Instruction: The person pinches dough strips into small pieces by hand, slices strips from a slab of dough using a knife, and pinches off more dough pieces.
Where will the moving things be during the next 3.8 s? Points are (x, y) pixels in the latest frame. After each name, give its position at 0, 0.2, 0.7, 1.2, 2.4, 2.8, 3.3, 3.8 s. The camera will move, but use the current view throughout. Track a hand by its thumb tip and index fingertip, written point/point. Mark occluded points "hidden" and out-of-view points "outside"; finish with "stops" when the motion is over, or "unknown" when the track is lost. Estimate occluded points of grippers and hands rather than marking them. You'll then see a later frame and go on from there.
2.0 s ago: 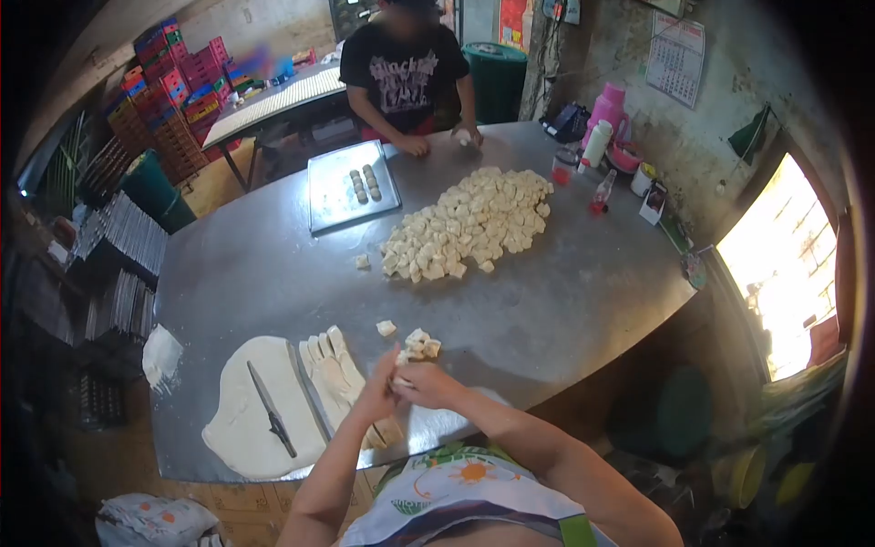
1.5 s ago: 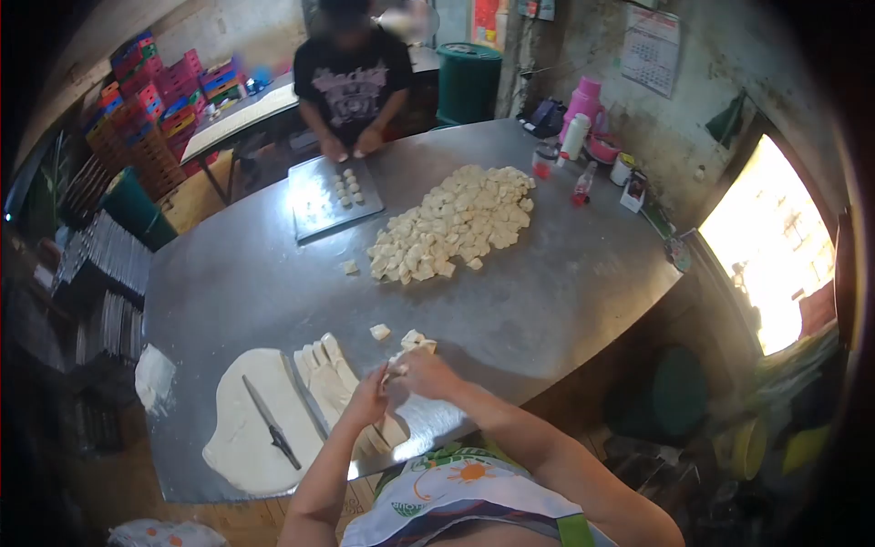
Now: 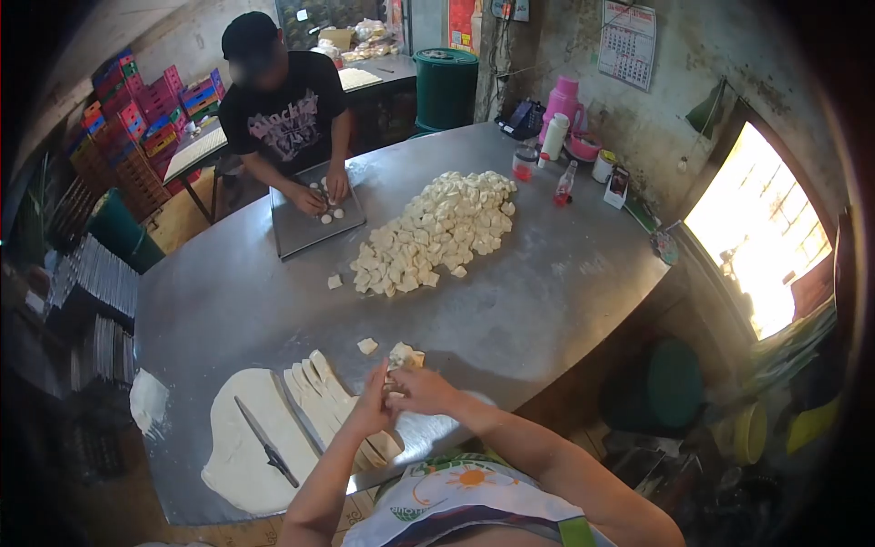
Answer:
dough strip: (391, 387) (393, 384) (398, 394) (387, 393) (408, 409) (398, 389) (397, 388) (379, 377)
left hand: (389, 381)/(391, 370) (395, 396)/(396, 378) (399, 385)/(394, 363) (396, 402)/(394, 382) (409, 408)/(413, 393) (397, 387)/(402, 373) (396, 388)/(398, 366) (397, 394)/(384, 376)
right hand: (391, 392)/(393, 378) (388, 391)/(388, 374) (392, 403)/(395, 391) (405, 384)/(411, 363) (407, 380)/(416, 368) (393, 398)/(394, 383) (395, 393)/(400, 379) (414, 387)/(411, 356)

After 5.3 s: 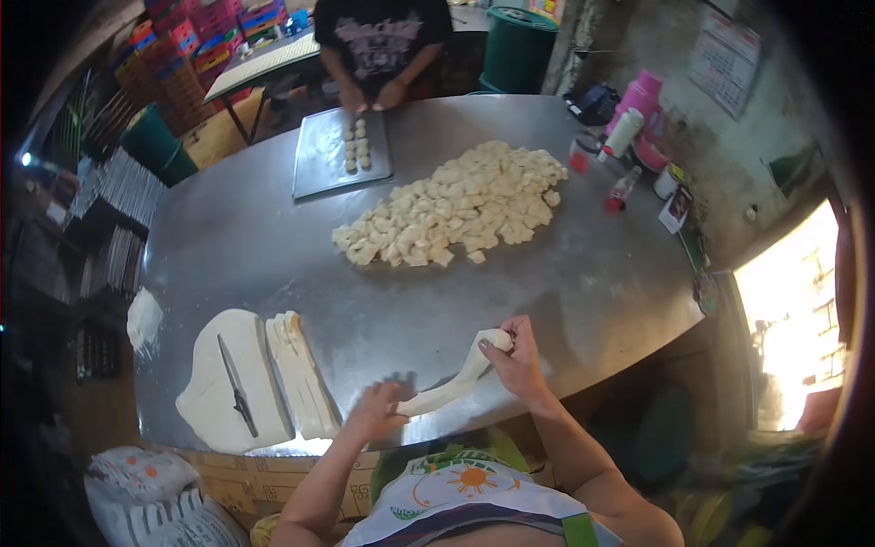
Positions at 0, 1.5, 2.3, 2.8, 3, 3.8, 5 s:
dough strip: (458, 383) (410, 398) (373, 391) (377, 393) (367, 388) (362, 393) (357, 399)
left hand: (399, 412)/(384, 390) (410, 365)/(412, 351) (406, 367)/(415, 353) (408, 367)/(412, 350) (418, 387)/(425, 371) (414, 388)/(424, 364) (413, 400)/(421, 383)
right hand: (480, 346)/(497, 337) (413, 383)/(417, 361) (396, 375)/(399, 353) (400, 389)/(397, 368) (418, 364)/(423, 349) (434, 364)/(444, 350) (423, 365)/(438, 356)

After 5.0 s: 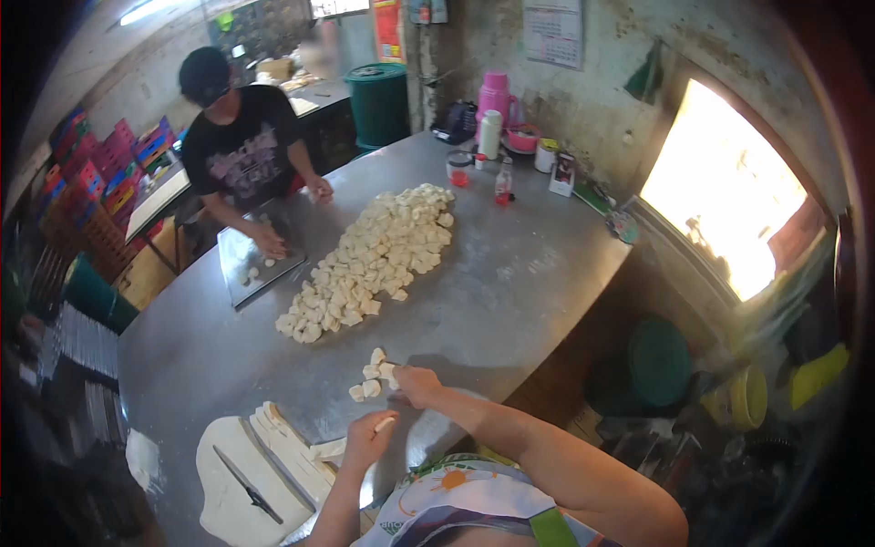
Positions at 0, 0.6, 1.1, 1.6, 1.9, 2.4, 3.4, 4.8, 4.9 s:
dough strip: (344, 443) (345, 445) (333, 449) (331, 447) (345, 446) (359, 441) (354, 415) hidden hidden
dough strip: (301, 446) (301, 446) (301, 446) (301, 446) (301, 446) (301, 446) (301, 446) (339, 426) (347, 417)
left hand: (390, 425)/(390, 409) (384, 432)/(385, 415) (369, 434)/(367, 416) (358, 419)/(354, 401) (371, 435)/(369, 415) (375, 432)/(378, 414) (363, 413)/(360, 396) (296, 395)/(281, 385) (309, 396)/(289, 377)
right hand: (390, 398)/(400, 387) (384, 396)/(387, 384) (354, 413)/(357, 396) (345, 427)/(344, 413) (365, 404)/(368, 391) (372, 398)/(374, 386) (354, 434)/(349, 416) (357, 456)/(348, 439) (375, 436)/(361, 418)

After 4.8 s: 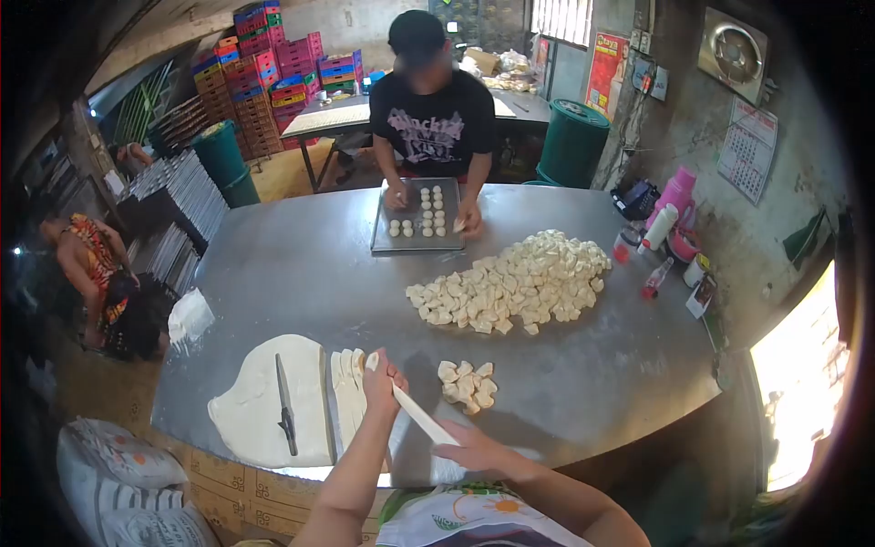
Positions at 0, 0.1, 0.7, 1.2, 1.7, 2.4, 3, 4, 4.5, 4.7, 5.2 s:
dough strip: (414, 409) (427, 405) (477, 429) (465, 400) (452, 403) (445, 394) (423, 390) (460, 397) hidden hidden hidden
small bunch of dough pieces: (468, 384) (468, 384) (468, 384) (468, 384) (468, 384) (468, 384) (468, 384) (468, 384) (466, 335) (469, 299) hidden
left hand: (403, 363)/(391, 345) (418, 371)/(408, 344) (472, 431)/(485, 417) (457, 419)/(466, 400) (462, 409)/(468, 395) (446, 404)/(453, 395) (428, 398)/(435, 386) (480, 400)/(475, 392) (453, 345)/(457, 316) (433, 322)/(420, 301) (359, 387)/(345, 360)
right hand: (434, 447)/(431, 427) (457, 438)/(453, 416) (474, 400)/(483, 388) (447, 403)/(454, 389) (453, 417)/(462, 406) (437, 402)/(444, 390) (405, 396)/(413, 379) (479, 398)/(485, 367) (473, 345)/(473, 314) (486, 312)/(510, 280) (355, 360)/(361, 354)

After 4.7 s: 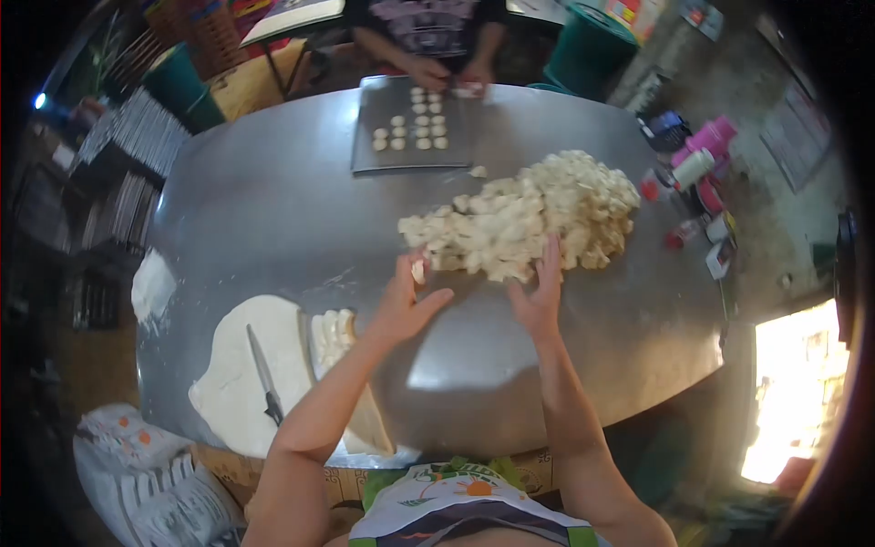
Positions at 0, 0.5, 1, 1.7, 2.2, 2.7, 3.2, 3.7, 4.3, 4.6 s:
dough strip: (358, 376) (364, 370) (458, 411) (502, 427) (460, 448) (461, 423) (496, 401) (475, 393) (449, 418) (450, 413)
left hand: (445, 292)/(424, 259) (350, 370)/(330, 332) (442, 424)/(433, 403) (453, 454)/(445, 443) (421, 505)/(410, 495) (511, 456)/(521, 432) (521, 394)/(526, 382) (500, 402)/(509, 386) (509, 422)/(518, 410) (499, 397)/(507, 383)
right hand: (514, 276)/(550, 237) (342, 326)/(348, 316) (516, 414)/(527, 405) (548, 406)/(561, 400) (518, 404)/(534, 398) (525, 457)/(526, 450) (543, 419)/(553, 403) (516, 396)/(529, 378) (520, 394)/(527, 379) (507, 424)/(507, 400)

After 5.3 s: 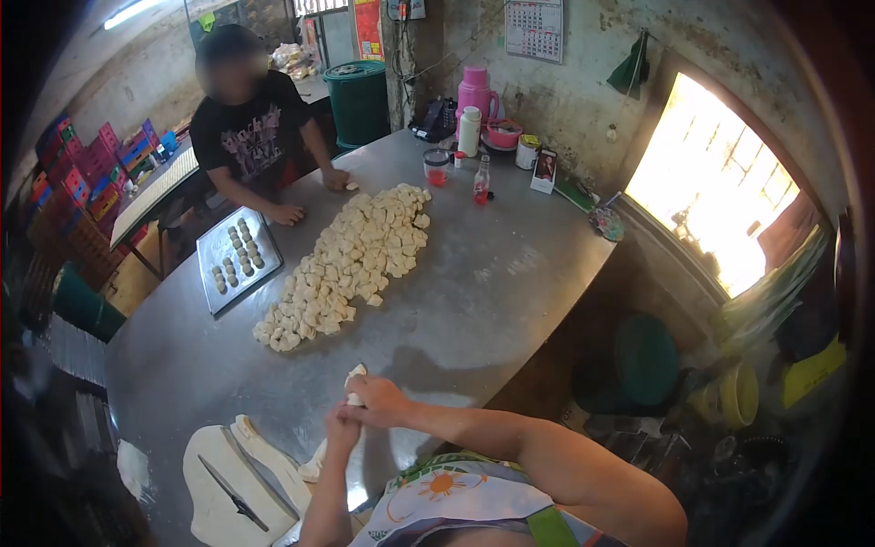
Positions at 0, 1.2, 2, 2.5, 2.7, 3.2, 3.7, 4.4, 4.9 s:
dough strip: (330, 440) (325, 432) (332, 421) (358, 430) (358, 432) (344, 416) (344, 417) (340, 408) (354, 432)
left hand: (354, 408)/(355, 401) (341, 427)/(342, 416) (342, 429)/(346, 427) (351, 410)/(353, 401) (355, 419)/(358, 410) (341, 412)/(336, 398) (354, 419)/(353, 405) (347, 416)/(344, 398) (362, 436)/(365, 419)
right hand: (348, 410)/(348, 390) (331, 436)/(331, 421) (334, 430)/(332, 417) (356, 404)/(358, 388) (345, 425)/(343, 411) (345, 423)/(343, 406) (365, 405)/(367, 388) (346, 414)/(347, 398) (360, 399)/(370, 390)

